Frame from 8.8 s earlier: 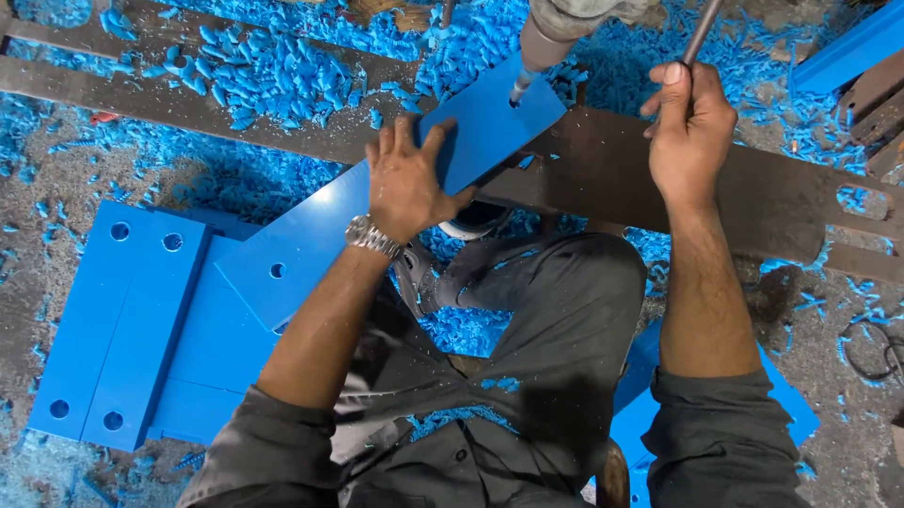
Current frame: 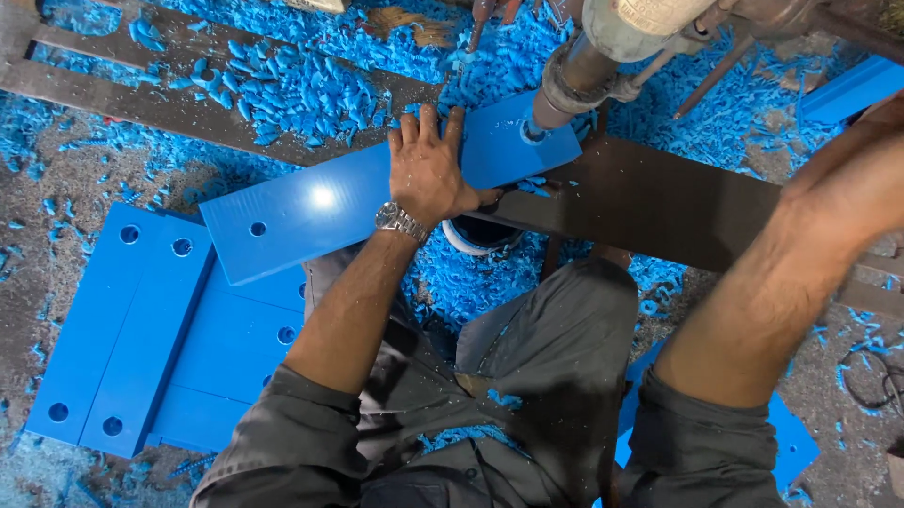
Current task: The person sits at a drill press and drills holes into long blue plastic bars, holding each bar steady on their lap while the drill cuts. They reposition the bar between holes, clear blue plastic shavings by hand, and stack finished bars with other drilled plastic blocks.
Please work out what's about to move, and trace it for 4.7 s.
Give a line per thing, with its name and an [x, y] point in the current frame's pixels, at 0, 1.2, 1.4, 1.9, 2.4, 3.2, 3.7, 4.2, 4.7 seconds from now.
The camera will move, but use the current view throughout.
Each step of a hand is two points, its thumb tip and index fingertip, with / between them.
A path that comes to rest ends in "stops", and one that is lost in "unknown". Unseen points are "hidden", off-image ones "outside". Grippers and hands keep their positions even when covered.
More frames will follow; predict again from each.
long blue plastic bar with two holes: [391, 189] [390, 195] [389, 195] [392, 194] [392, 188] [389, 193] [391, 194] [398, 196] [385, 215]
metal drill press feed handle: [859, 34] [851, 68] [852, 75] [856, 80] [845, 83] [842, 81] [832, 64] [711, 146] [722, 107]
left hand: [495, 203]/[454, 112] [494, 208]/[456, 113] [495, 206]/[456, 112] [496, 206]/[457, 111] [497, 207]/[456, 112] [497, 206]/[455, 112] [498, 205]/[455, 114] [500, 205]/[457, 116] [488, 217]/[444, 131]
right hand: outside/[889, 99] outside/[870, 164] outside/[881, 169] outside/[887, 172] outside/[870, 178] outside/[866, 182] [897, 128]/[873, 149] outside [745, 124]/[689, 166]

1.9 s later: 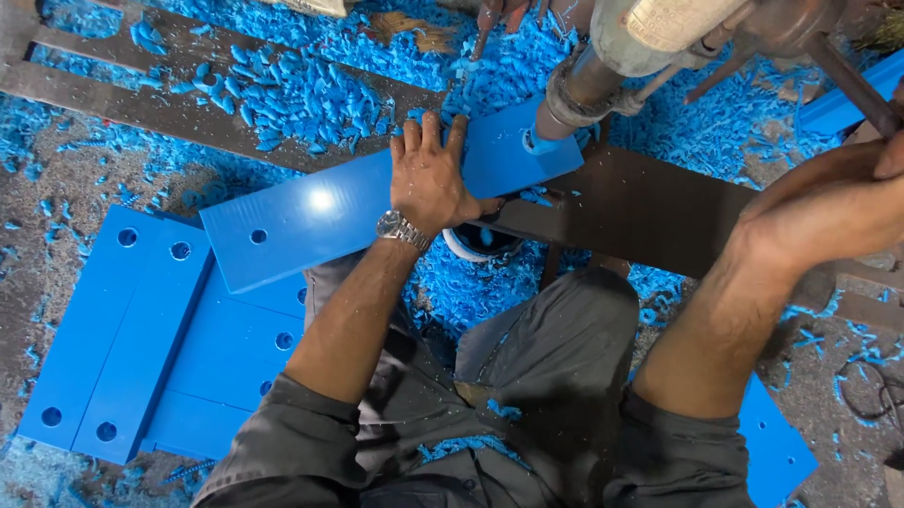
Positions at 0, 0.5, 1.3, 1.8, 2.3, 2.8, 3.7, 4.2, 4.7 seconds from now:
long blue plastic bar with two holes: [391, 195] [391, 189] [389, 194] [391, 195] [397, 197] [385, 216] [471, 342] [470, 336] [473, 328]
metal drill press feed handle: [856, 85] [846, 88] [842, 87] [832, 69] [709, 148] [723, 111] [693, 100] [678, 94] hidden
left hand: [496, 208]/[458, 112] [497, 209]/[457, 113] [497, 207]/[455, 113] [498, 206]/[456, 115] [499, 207]/[457, 117] [488, 219]/[443, 132] [552, 391]/[561, 304] [553, 387]/[550, 309] [511, 254]/[503, 218]
right hand: outside/[885, 176] outside/[869, 183] outside/[865, 186] [895, 132]/[871, 153] outside [745, 127]/[689, 168] [584, 225]/[585, 209] [443, 235]/[457, 184] [651, 323]/[652, 314]

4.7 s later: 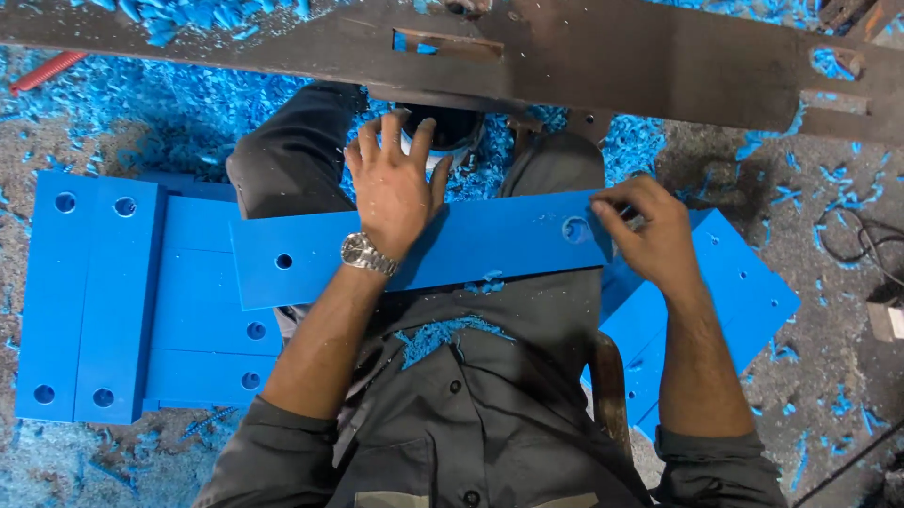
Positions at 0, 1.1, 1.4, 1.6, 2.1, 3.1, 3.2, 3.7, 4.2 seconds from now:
left hand: [444, 163]/[428, 125] [483, 201]/[460, 186] [484, 202]/[458, 187] stops
right hand: [598, 207]/[599, 198] [564, 222]/[570, 219] [564, 222]/[570, 220] [562, 238]/[572, 235] [558, 235]/[569, 226] [582, 256]/[587, 248] [592, 242]/[607, 224] [591, 207]/[602, 205] [657, 233]/[676, 230]

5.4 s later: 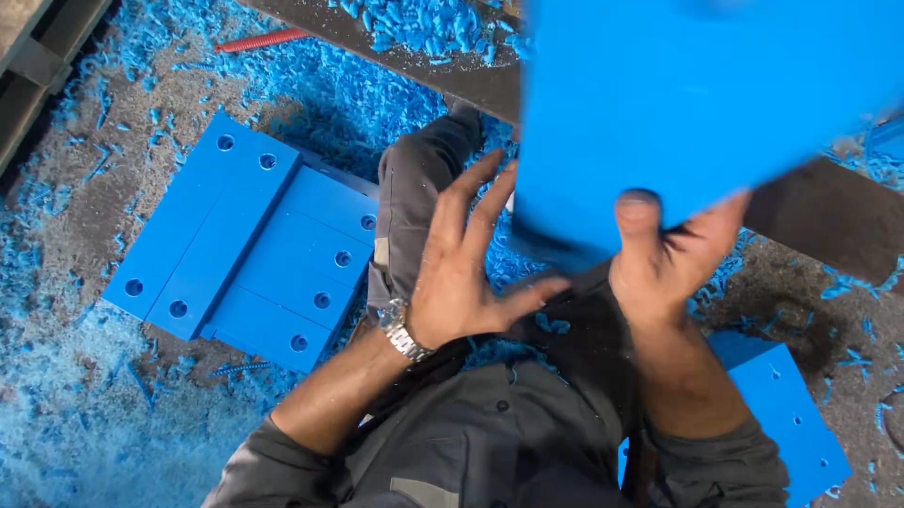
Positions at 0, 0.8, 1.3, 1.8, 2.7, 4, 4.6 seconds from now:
long blue plastic bar with two holes: [664, 113] [426, 202] [415, 194] [434, 200] [532, 265] stops
metal drill press feed handle: hidden [810, 67] [810, 67] [853, 102] [833, 50] [823, 50] [824, 46]
left hand: [558, 286]/[512, 165] [439, 250]/[450, 167] [453, 226]/[472, 155] [477, 236]/[511, 172] [579, 315]/[614, 262] [578, 154]/[568, 114] [576, 181]/[569, 127]
right hand: [603, 199]/[651, 164] [525, 186]/[508, 186] [693, 183]/[697, 182] outside [810, 43]/[785, 79] [806, 45]/[778, 78] [807, 41]/[779, 75]

